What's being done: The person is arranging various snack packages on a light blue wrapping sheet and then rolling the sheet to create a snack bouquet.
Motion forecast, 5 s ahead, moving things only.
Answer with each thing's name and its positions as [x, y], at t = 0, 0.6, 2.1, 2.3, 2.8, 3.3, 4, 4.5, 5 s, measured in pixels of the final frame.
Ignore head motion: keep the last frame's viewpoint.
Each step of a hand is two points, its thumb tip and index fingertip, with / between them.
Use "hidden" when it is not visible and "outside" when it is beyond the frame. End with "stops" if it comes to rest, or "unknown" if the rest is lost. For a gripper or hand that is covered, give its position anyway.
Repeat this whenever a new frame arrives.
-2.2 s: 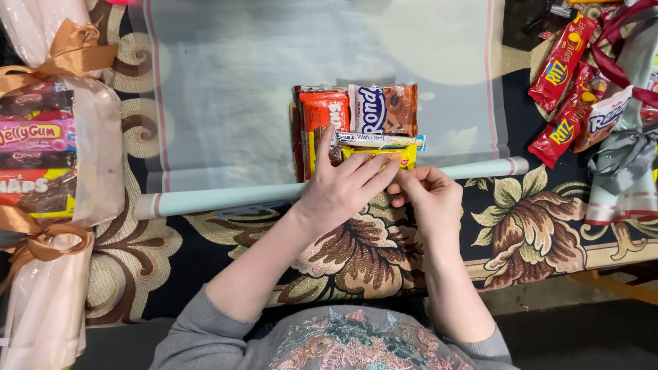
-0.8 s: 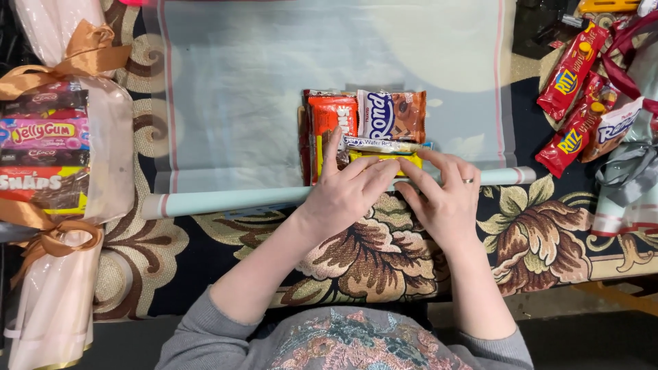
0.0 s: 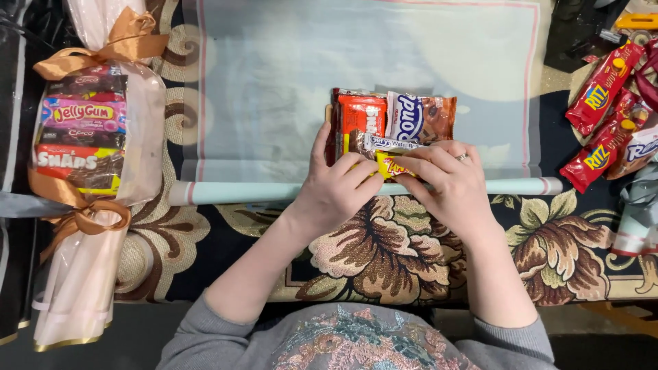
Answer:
left hand: [375, 171]/[377, 176] [364, 188]/[366, 174] [363, 190]/[367, 175] [363, 191]/[368, 175] [363, 191]/[367, 174] [362, 189]/[376, 171] [360, 186]/[379, 175] [346, 184]/[356, 168] [345, 188]/[349, 174]
right hand: [398, 171]/[396, 158] [486, 124]/[483, 116] [589, 63]/[590, 69] [591, 64]/[592, 68] [521, 120]/[525, 122] [387, 192]/[388, 192] [381, 192]/[389, 183] [387, 197]/[395, 185] [621, 63]/[620, 54]

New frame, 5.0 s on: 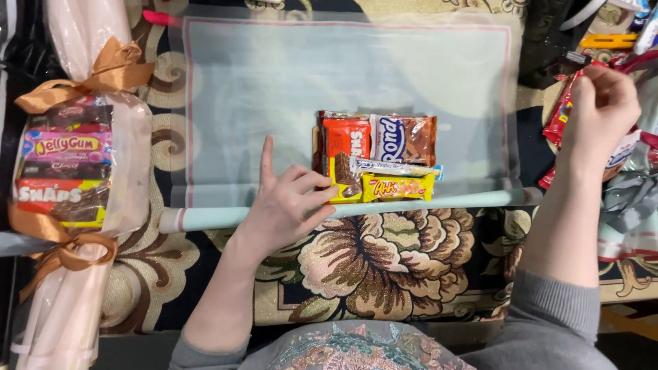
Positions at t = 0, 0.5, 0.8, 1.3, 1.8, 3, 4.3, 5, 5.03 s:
right hand: [586, 81]/[584, 72] [585, 38]/[590, 45] [578, 69]/[584, 78] [548, 95]/[546, 87] [444, 169]/[442, 158] [358, 213]/[360, 207] [365, 217]/[353, 206] [409, 69]/[405, 41] [410, 61]/[404, 31]

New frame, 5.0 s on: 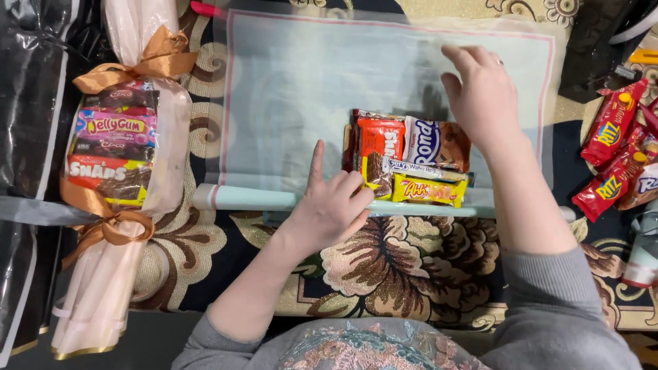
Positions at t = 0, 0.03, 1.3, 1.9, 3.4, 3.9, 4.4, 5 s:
light blue wrapping sheet: [382, 115] [383, 115] [384, 159] [403, 142] [424, 189] [421, 187] [405, 197] [401, 177]
bundle of snack packages: [409, 159] [410, 159] [405, 164] [424, 164] [404, 158] stops
left hand: [369, 204]/[361, 202] [369, 204]/[361, 202] [384, 257]/[387, 228] [391, 236]/[389, 201] [434, 104]/[436, 104] [371, 278]/[399, 259] [258, 273]/[271, 258] [248, 201]/[237, 215]
right hand: [450, 76]/[448, 48] [450, 68]/[448, 37] [447, 136]/[444, 123] [501, 135]/[490, 122] [375, 284]/[354, 276] [416, 267]/[396, 260] [448, 301]/[431, 279] [495, 228]/[517, 226]

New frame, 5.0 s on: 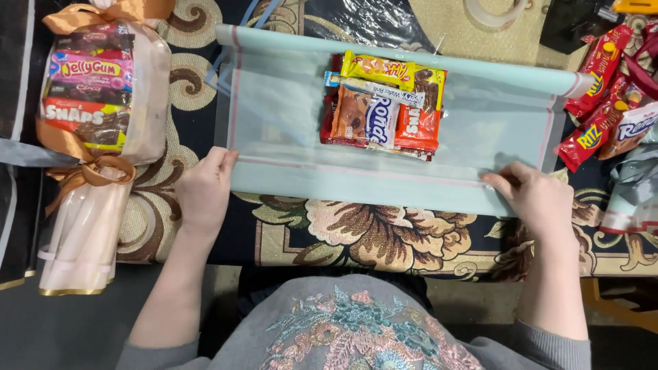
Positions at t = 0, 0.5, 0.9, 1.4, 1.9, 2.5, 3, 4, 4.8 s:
left hand: [235, 154]/[224, 168] [236, 154]/[227, 165] [239, 154]/[230, 166] [271, 149]/[263, 130] [358, 234]/[373, 187] [359, 237]/[374, 189] [377, 224]/[371, 187] [421, 203]/[420, 152] [422, 200]/[424, 152]
right hand: [483, 181]/[505, 179] [553, 179]/[556, 181] [564, 189]/[557, 209] [541, 177]/[547, 196] [519, 158]/[533, 144] [434, 153]/[443, 133] [425, 157]/[440, 149] [449, 101]/[456, 107] [473, 118]/[456, 102]

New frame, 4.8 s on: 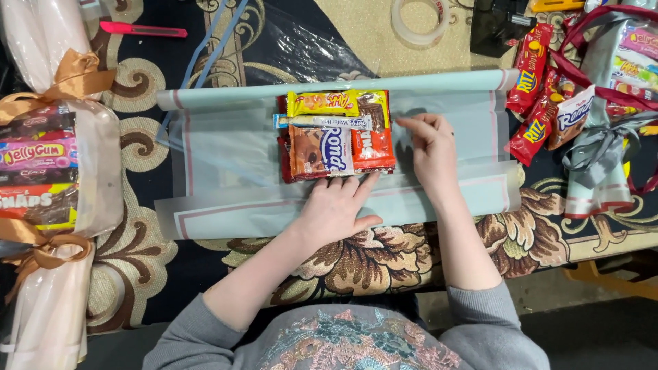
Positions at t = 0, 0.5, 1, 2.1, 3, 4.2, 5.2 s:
left hand: [383, 220]/[377, 173] [377, 216]/[376, 173] [277, 145]/[283, 139] [297, 145]/[292, 121] [291, 226]/[288, 205] [233, 229]/[237, 213] [263, 208]/[256, 193]
right hand: [418, 133]/[399, 121] [411, 154]/[389, 127] [412, 158]/[389, 134] [414, 146]/[393, 129] [431, 145]/[421, 126] [428, 213]/[417, 197] [406, 191]/[400, 184]

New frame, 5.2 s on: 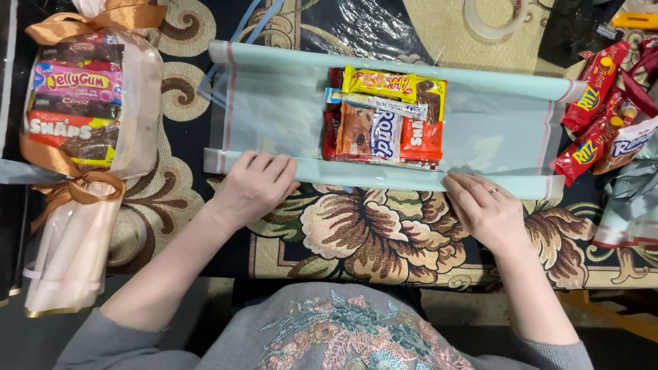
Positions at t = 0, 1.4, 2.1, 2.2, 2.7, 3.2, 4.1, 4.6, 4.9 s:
left hand: [300, 180]/[294, 164] [343, 153]/[353, 149] [364, 159]/[370, 153] [378, 158]/[381, 149] [378, 153]/[379, 150] stops
right hand: [447, 188]/[443, 181] [399, 164]/[396, 158] [392, 158]/[392, 152] [391, 158]/[391, 152] [475, 168]/[477, 157] [438, 157]/[442, 146] [625, 24]/[622, 43] [623, 24]/[632, 31] [597, 51]/[594, 59]

